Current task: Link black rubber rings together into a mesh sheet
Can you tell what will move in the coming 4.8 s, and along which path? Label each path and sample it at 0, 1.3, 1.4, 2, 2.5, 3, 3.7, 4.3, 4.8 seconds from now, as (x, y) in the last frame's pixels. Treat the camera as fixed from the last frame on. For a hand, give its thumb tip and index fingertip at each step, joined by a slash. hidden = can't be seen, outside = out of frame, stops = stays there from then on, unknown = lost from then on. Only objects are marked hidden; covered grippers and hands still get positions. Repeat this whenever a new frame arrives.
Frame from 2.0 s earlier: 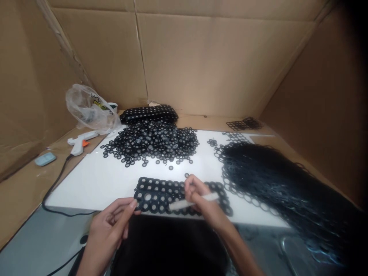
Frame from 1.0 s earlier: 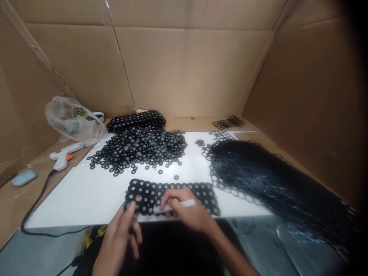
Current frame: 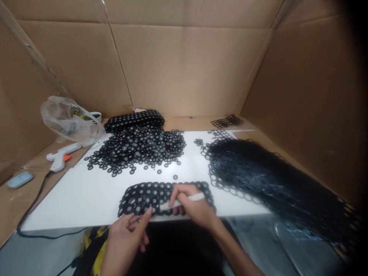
white pen-shaped tool: (182, 202) (184, 205) (186, 203) (181, 208) (187, 206) (192, 205) stops
left hand: (154, 209)/(141, 227) (151, 213)/(139, 238) (150, 213)/(138, 236) (149, 212)/(134, 240) (160, 209)/(156, 223) (166, 211)/(161, 226) (164, 212)/(156, 234) (165, 212)/(154, 238) (173, 209)/(168, 222)
right hand: (177, 197)/(171, 206) (179, 201)/(174, 212) (180, 199)/(176, 210) (176, 204)/(170, 215) (182, 199)/(177, 212) (186, 198)/(183, 212) (188, 197)/(186, 212) stops

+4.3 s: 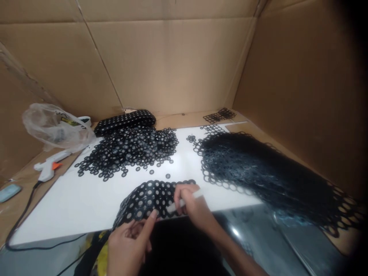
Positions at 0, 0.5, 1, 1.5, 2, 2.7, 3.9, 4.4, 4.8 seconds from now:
white pen-shaped tool: (185, 201) (184, 202) (187, 199) (184, 204) (187, 195) (184, 201) (183, 217) (178, 229) (190, 216)
black rubber ring mesh sheet: (154, 199) (151, 199) (146, 201) (150, 199) (138, 197) (135, 204) (129, 217) (129, 217) (129, 220)
left hand: (156, 212)/(147, 239) (165, 209)/(163, 221) (162, 208)/(160, 223) (162, 209)/(153, 239) (148, 206)/(136, 243) (156, 208)/(149, 231) (150, 225)/(147, 246) (151, 222)/(147, 253) (152, 226)/(150, 252)
right hand: (180, 194)/(178, 208) (178, 195)/(176, 209) (183, 192)/(182, 206) (177, 198)/(175, 211) (184, 190)/(184, 202) (176, 202)/(173, 205) (177, 218)/(171, 219) (170, 225)/(165, 226) (182, 215)/(177, 218)

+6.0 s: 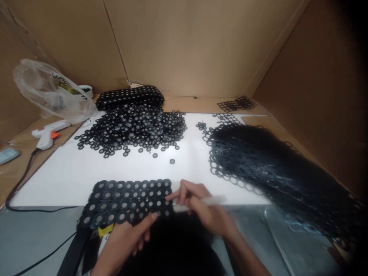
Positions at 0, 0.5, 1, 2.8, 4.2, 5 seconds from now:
white pen-shaped tool: (198, 204) (198, 205) (198, 204) (274, 242) (159, 144) (175, 136)
black rubber ring mesh sheet: (126, 202) (125, 202) (126, 202) (174, 218) (173, 175) (183, 170)
left hand: (157, 211)/(146, 239) (163, 211)/(150, 243) (163, 211)/(147, 242) (141, 204)/(143, 204) (138, 144)/(143, 141) (161, 124)/(160, 133)
right hand: (187, 200)/(184, 206) (186, 202)/(184, 208) (185, 200)/(184, 207) (224, 209)/(252, 226) (144, 150)/(152, 143) (161, 134)/(171, 134)

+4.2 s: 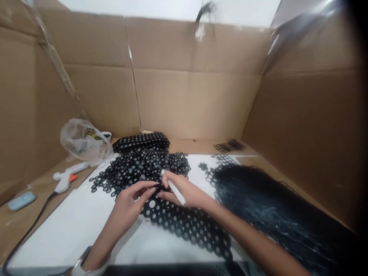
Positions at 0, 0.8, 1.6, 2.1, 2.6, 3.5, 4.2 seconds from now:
white pen-shaped tool: (174, 189) (185, 179) (189, 174) (186, 178) (193, 177) (193, 172) (190, 178)
black rubber ring mesh sheet: (187, 221) (195, 215) (193, 208) (192, 211) (192, 205) (187, 197) (188, 198)
left hand: (155, 188)/(157, 184) (172, 168)/(170, 175) (170, 168)/(172, 163) (152, 155)/(154, 157) (174, 171)/(175, 169) (164, 163)/(165, 158) (149, 156)/(148, 153)
right hand: (161, 195)/(168, 188) (172, 177)/(181, 177) (174, 174)/(185, 171) (172, 179)/(183, 175) (175, 173)/(187, 172) (178, 176)/(188, 170) (179, 177)/(187, 177)

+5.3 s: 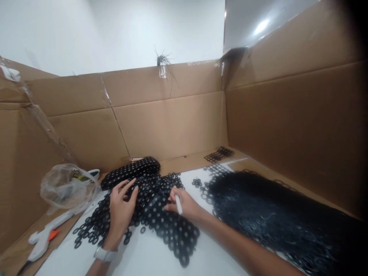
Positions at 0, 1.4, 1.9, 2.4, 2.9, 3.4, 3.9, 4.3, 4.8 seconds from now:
white pen-shaped tool: (178, 202) (182, 195) (181, 201) (181, 196) (179, 203) (182, 195) (180, 204) stops
black rubber ring mesh sheet: (171, 225) (171, 219) (164, 217) (162, 213) (164, 216) (158, 204) (161, 211) stops
left hand: (138, 187)/(137, 180) (156, 196)/(157, 189) (139, 187)/(146, 191) (142, 189)/(143, 185) (155, 193)/(161, 193) (135, 187)/(134, 180) (159, 197)/(162, 197) (161, 196)/(163, 202) (160, 196)/(163, 201)
right hand: (164, 210)/(174, 201) (165, 203)/(177, 196) (161, 203)/(176, 201) (165, 205)/(178, 197) (160, 201)/(175, 203) (165, 202)/(178, 195) (162, 200)/(177, 204) (163, 202)/(176, 209) (163, 201)/(176, 206)

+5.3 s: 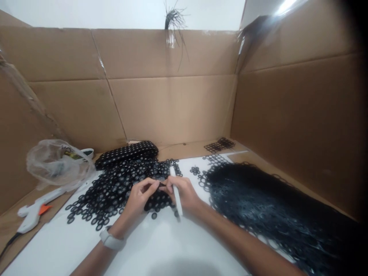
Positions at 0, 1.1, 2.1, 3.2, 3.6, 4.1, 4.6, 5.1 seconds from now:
white pen-shaped tool: (177, 192) (179, 185) (179, 186) (181, 187) (178, 187) (184, 180) (183, 185) (175, 192)
black rubber ring mesh sheet: (159, 197) (161, 198) (159, 191) (161, 196) (156, 192) (162, 183) (163, 192) (158, 198)
left hand: (159, 182)/(162, 186) (156, 181)/(157, 176) (140, 174)/(144, 176) (154, 179)/(157, 179) (147, 173)/(149, 174) (138, 169)/(136, 161) (158, 180)/(160, 175) (148, 176)/(151, 186)
right hand: (164, 189)/(174, 194) (162, 187)/(175, 181) (162, 185)/(173, 183) (160, 184)/(176, 183) (158, 183)/(174, 184) (166, 179)/(179, 180) (163, 181)/(177, 181) (154, 188)/(171, 189)

